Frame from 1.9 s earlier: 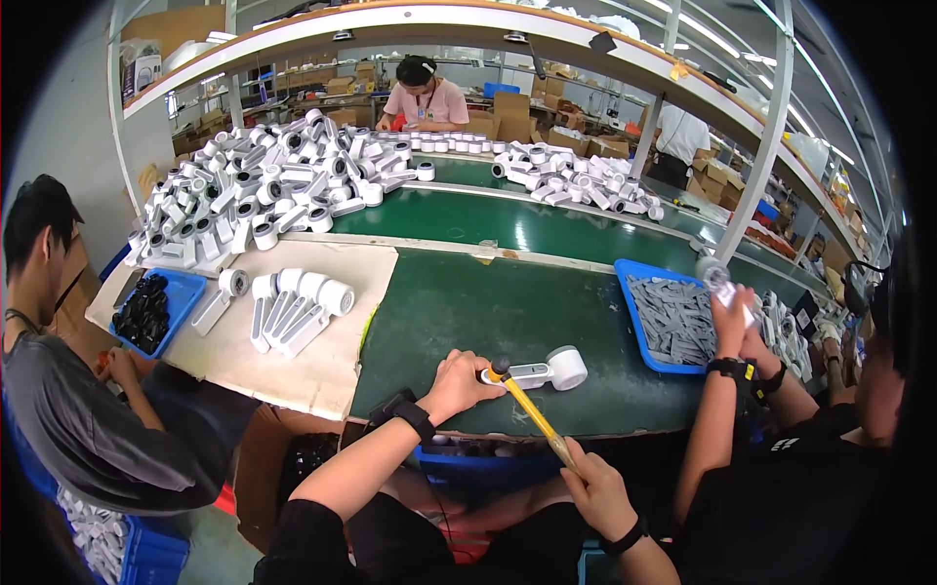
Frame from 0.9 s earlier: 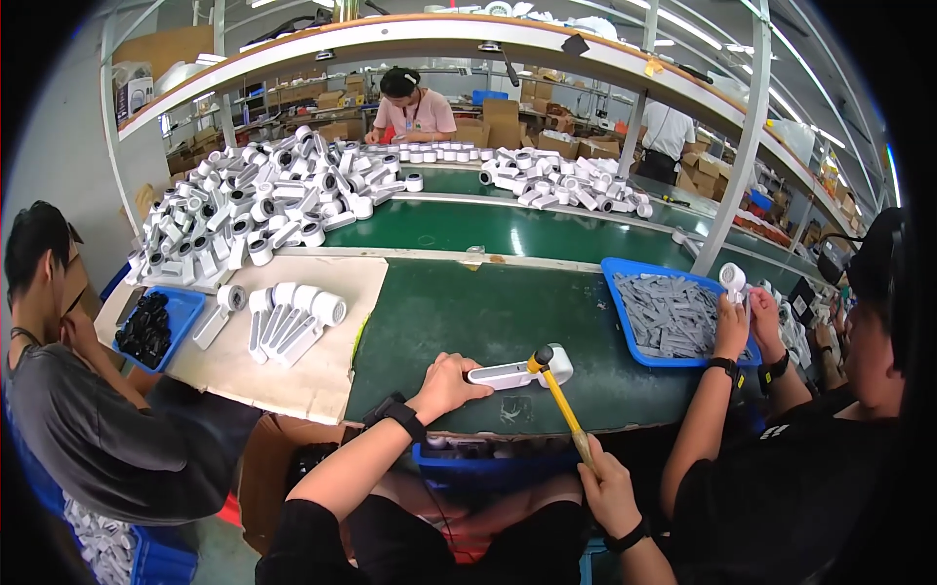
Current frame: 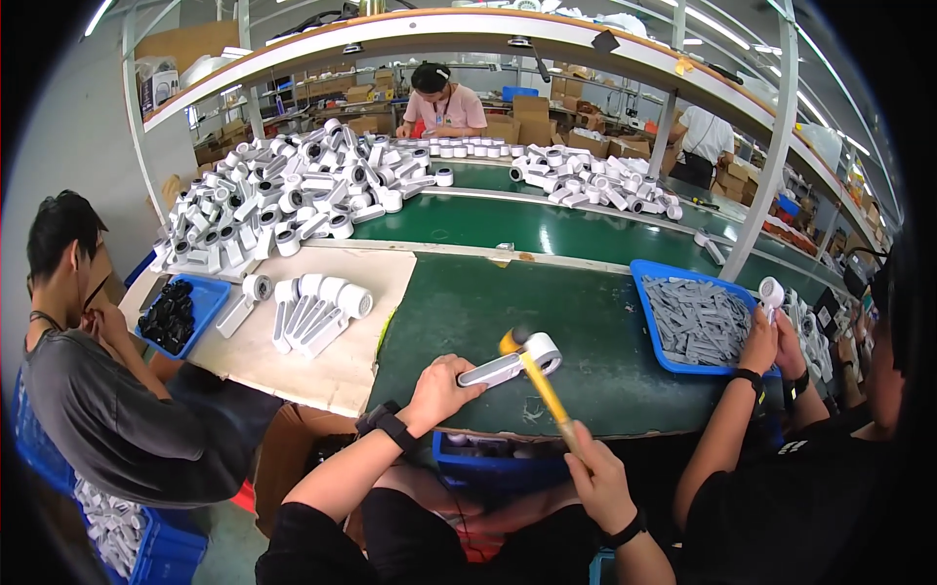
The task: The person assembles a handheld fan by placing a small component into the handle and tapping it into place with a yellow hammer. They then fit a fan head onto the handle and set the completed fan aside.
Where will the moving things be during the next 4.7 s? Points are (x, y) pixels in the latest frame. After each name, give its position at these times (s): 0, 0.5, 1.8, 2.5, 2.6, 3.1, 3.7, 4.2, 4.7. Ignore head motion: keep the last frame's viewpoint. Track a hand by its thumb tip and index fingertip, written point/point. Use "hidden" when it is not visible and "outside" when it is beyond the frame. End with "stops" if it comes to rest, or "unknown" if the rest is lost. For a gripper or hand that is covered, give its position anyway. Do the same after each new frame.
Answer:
yellow hammer: (545, 390) (530, 390) (541, 396) (566, 401) (603, 407) (635, 445) (631, 451) (557, 406) (552, 407)
white handheld fan: (512, 364) (512, 363) (512, 362) (468, 352) (426, 338) (357, 323) stops
white handheld fan: hidden hidden (606, 326) (606, 326) (606, 326) (606, 326) (583, 344) (538, 378) (540, 374)
left hand: (481, 387)/(472, 374) (484, 388)/(473, 377) (484, 388)/(474, 373) (433, 372)/(420, 361) (393, 364)/(378, 356) (535, 357)/(538, 331) (567, 378)/(569, 354) (512, 389)/(504, 375) (516, 389)/(507, 372)
right hand: (575, 458)/(586, 421) (565, 458)/(573, 418) (574, 462)/(576, 426) (586, 470)/(597, 433) (608, 477)/(626, 442) (624, 511)/(642, 484) (625, 513)/(639, 485) (588, 472)/(592, 437) (583, 468)/(588, 432)

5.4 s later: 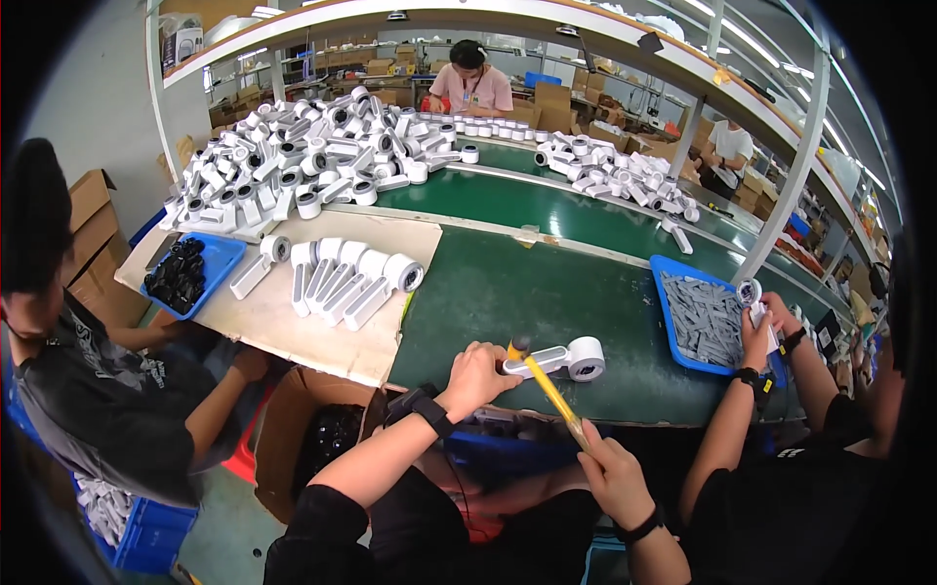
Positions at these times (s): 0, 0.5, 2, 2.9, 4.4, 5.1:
yellow hammer: (552, 392) (549, 394) (611, 380) (550, 404) (590, 401) (639, 429)
white handheld fan: (556, 360) (558, 360) (554, 360) (534, 362) (523, 341) (420, 285)
left hand: (517, 380)/(503, 363) (518, 380)/(507, 365) (517, 380)/(506, 362) (501, 384)/(499, 367) (496, 353)/(496, 338) (606, 359)/(612, 334)
right hand: (587, 457)/(592, 420) (584, 460)/(588, 422) (613, 456)/(631, 422) (582, 469)/(587, 433) (600, 473)/(616, 439) (629, 491)/(644, 467)

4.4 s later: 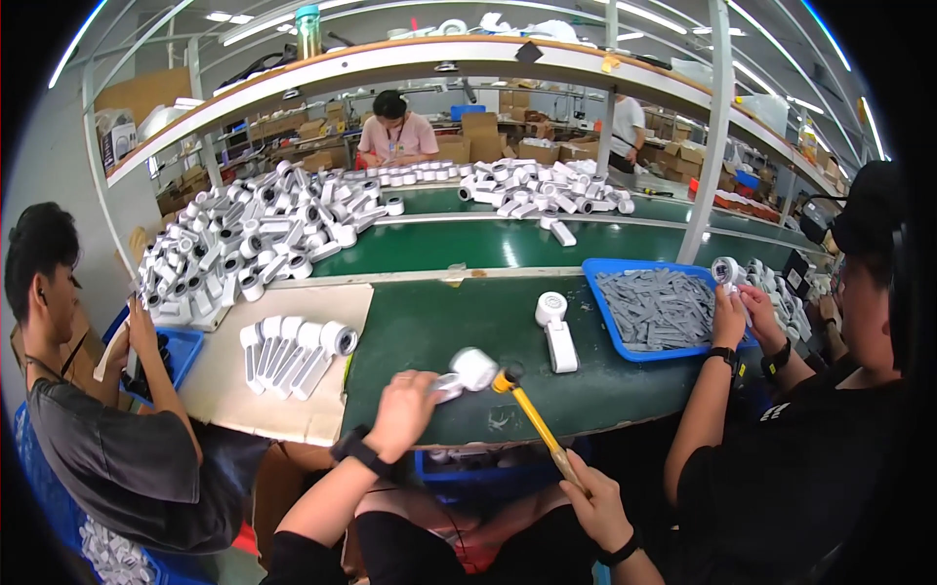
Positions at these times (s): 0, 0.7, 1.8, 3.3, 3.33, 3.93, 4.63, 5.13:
yellow hammer: (536, 421) (605, 433) (530, 411) (540, 391) (542, 388) (520, 409) (536, 375) (552, 347)
white handheld fan: (455, 379) (353, 346) stops
white handheld fan: (556, 329) (556, 329) (510, 381) (514, 374) (514, 375) (509, 383) stops
left hand: (437, 395)/(434, 380) (553, 374)/(554, 349) (485, 400)/(475, 384) (496, 396)/(483, 384) (496, 397)/(483, 384) (482, 411)/(470, 397) (483, 401)/(474, 387) (471, 406)/(468, 393)
right hand: (564, 488)/(572, 452) (602, 497)/(614, 471) (566, 469)/(566, 434) (575, 461)/(577, 423) (574, 460)/(578, 422) (575, 463)/(572, 426) (567, 445)/(569, 411) (580, 412)/(587, 380)

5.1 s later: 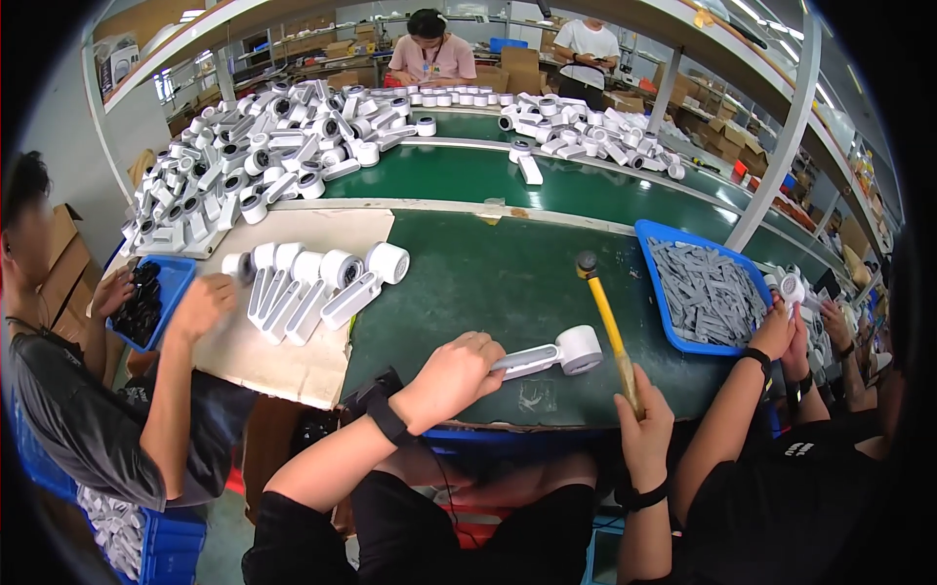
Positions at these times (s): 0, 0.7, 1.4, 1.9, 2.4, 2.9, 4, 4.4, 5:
yellow hammer: (608, 322) (561, 304) (561, 304) (561, 304) (607, 335) (567, 392) (527, 400) (547, 390) (575, 402)
white handheld fan: (550, 355) (538, 356) (535, 357) (531, 359) (543, 355) (540, 356) (543, 353) (545, 353) (538, 352)
right hand: (619, 400)/(635, 366) (524, 380)/(520, 338) (511, 373)/(512, 357) (542, 370)/(545, 322) (625, 407)/(636, 375) (600, 480)/(609, 440) (579, 481)/(581, 442) (583, 481)/(594, 442) (598, 473)/(607, 439)

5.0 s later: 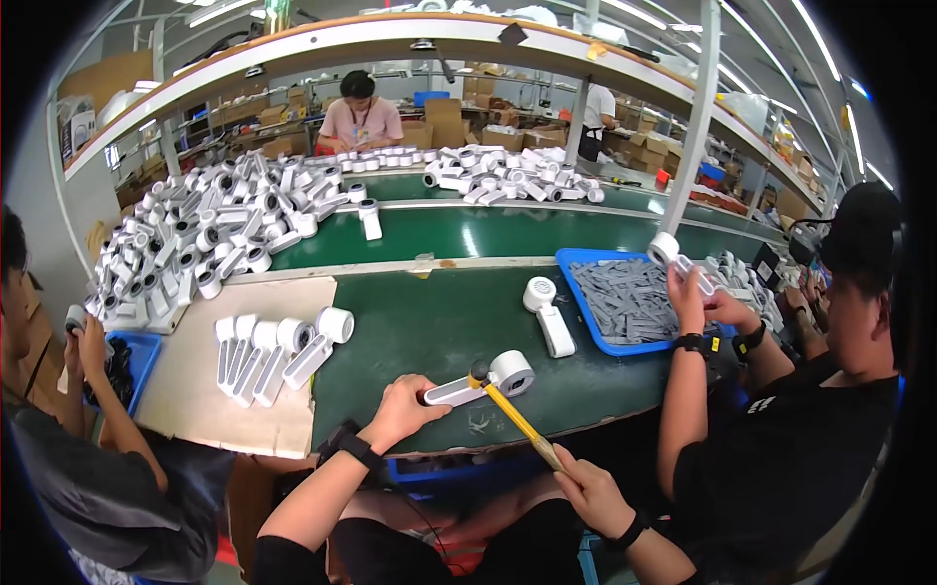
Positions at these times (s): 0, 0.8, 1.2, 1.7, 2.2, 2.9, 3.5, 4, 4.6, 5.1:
yellow hammer: (517, 418) (540, 408) (500, 421) (488, 403) (451, 435) (484, 424) (578, 391) (578, 382) (544, 411) (460, 416)
white handheld fan: (480, 385) (476, 391) (450, 391) (453, 390) (454, 388) (457, 385) (316, 334) (293, 334) stops
white handheld fan: (549, 314) (549, 314) (549, 314) (549, 314) (549, 314) (549, 314) (549, 314) (549, 314) (492, 350) (437, 379)
left hand: (446, 411)/(433, 397) (433, 394)/(435, 389) (420, 414)/(413, 401) (426, 417)/(417, 405) (423, 420)/(410, 406) (439, 407)/(429, 382) (310, 357)/(300, 339) (508, 350)/(491, 314) (459, 377)/(452, 365) (414, 401)/(403, 393)
right hand: (558, 478)/(557, 446) (571, 483)/(575, 450) (551, 488)/(550, 456) (542, 481)/(540, 446) (519, 497)/(511, 464) (539, 481)/(536, 449) (592, 460)/(600, 431) (589, 437)/(596, 412) (571, 485)/(571, 454) (520, 478)/(512, 443)

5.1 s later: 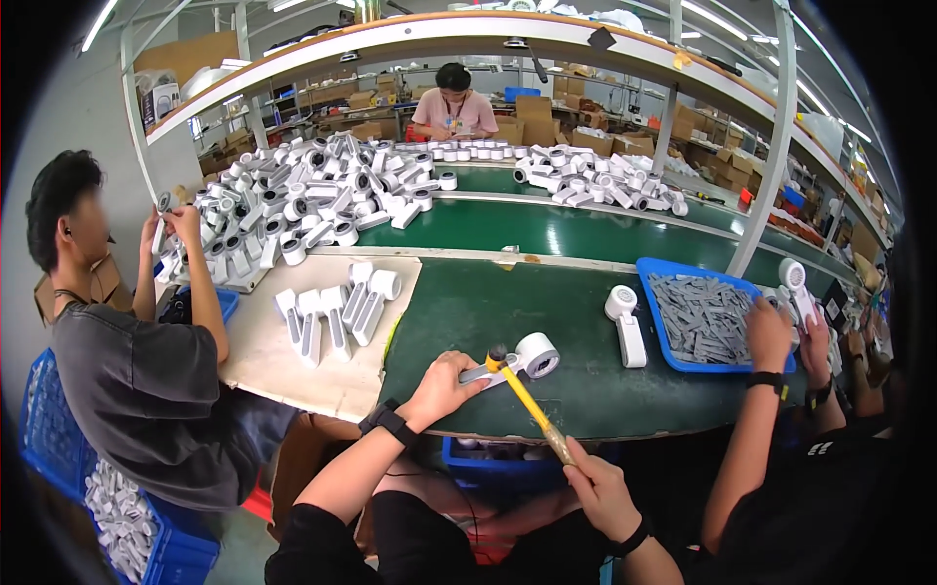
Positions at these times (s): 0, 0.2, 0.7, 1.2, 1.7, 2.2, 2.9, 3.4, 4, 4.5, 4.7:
yellow hammer: (527, 402) (543, 385) (531, 390) (515, 405) (499, 414) (515, 402) (552, 388) (556, 399) (515, 390) (481, 415) (507, 405)
white handheld fan: (511, 364) (512, 362) (503, 368) (503, 369) (505, 370) (506, 367) (510, 368) (483, 365) stops
left hand: (484, 384)/(475, 375) (488, 384)/(477, 376) (478, 397)/(469, 383) (478, 400)/(466, 385) (478, 401)/(466, 387) (479, 399)/(467, 384) (477, 394)/(467, 378) (446, 362)/(465, 373) (462, 394)/(453, 383) stops
right hand: (570, 474)/(570, 438) (573, 470)/(578, 436) (575, 469)/(576, 432) (566, 477)/(561, 445) (558, 485)/(554, 452) (562, 477)/(558, 445) (585, 456)/(587, 424) (595, 477)/(597, 444) (558, 470)/(558, 436) (536, 483)/(531, 450) (554, 477)/(553, 441)

